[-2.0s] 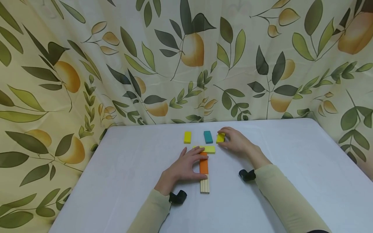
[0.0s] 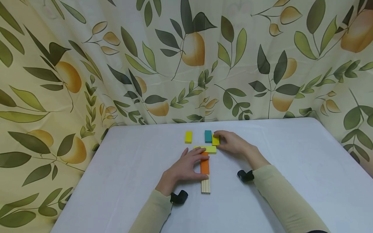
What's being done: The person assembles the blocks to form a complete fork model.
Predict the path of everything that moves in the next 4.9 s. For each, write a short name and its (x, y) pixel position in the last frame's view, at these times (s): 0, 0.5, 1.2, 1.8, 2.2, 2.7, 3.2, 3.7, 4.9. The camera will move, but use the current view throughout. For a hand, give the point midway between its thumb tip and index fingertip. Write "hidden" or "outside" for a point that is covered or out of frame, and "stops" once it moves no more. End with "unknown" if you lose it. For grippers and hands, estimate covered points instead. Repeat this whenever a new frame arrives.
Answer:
right hand: (221, 141) (221, 141) (221, 142) (221, 140) (219, 136) (214, 135) (211, 136) (212, 137) (208, 137)

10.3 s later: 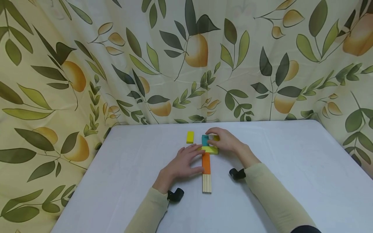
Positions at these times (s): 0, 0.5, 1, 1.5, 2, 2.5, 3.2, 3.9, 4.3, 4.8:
left hand: (212, 160) (207, 152) (202, 145) (198, 139) (195, 135) (196, 135) (197, 135) (198, 137) stops
right hand: (213, 138) (216, 139) (215, 143) (212, 146) (210, 149) (210, 151) stops

